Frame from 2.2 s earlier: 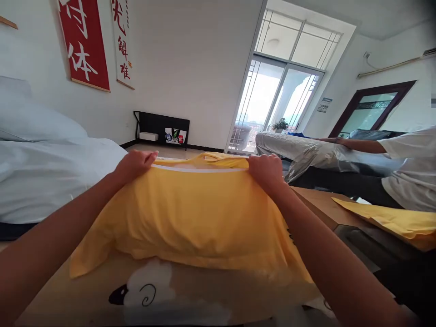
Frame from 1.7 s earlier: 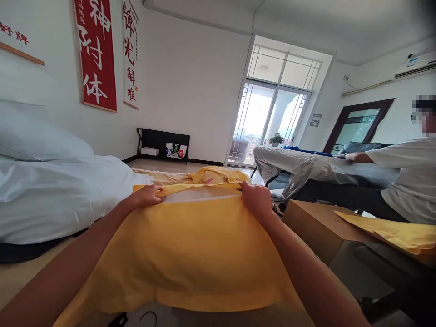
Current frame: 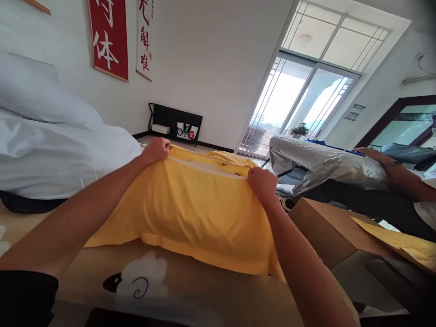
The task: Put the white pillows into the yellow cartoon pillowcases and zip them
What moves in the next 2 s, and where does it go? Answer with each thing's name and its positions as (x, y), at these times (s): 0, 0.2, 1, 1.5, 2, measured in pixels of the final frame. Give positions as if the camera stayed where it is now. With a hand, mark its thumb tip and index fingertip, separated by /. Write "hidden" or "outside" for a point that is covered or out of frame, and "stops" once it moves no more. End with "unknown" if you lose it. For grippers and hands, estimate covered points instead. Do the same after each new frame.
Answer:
white pillow in yellow pillowcase: (198, 207) (196, 191) (184, 207) (178, 207) (194, 195)
left hand: (173, 152)/(170, 156) (169, 115)/(161, 118) (159, 139)/(154, 145) (160, 180)/(160, 182) (194, 179)/(198, 182)
right hand: (251, 173)/(252, 176) (263, 150)/(267, 153) unknown

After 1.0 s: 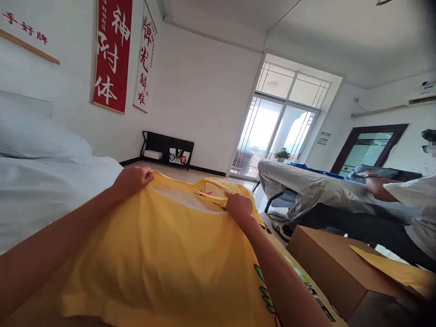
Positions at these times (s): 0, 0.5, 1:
white pillow in yellow pillowcase: (174, 254) (168, 251) (185, 235)
left hand: (150, 176)/(144, 181) (148, 218)/(148, 219) (186, 217)/(190, 219)

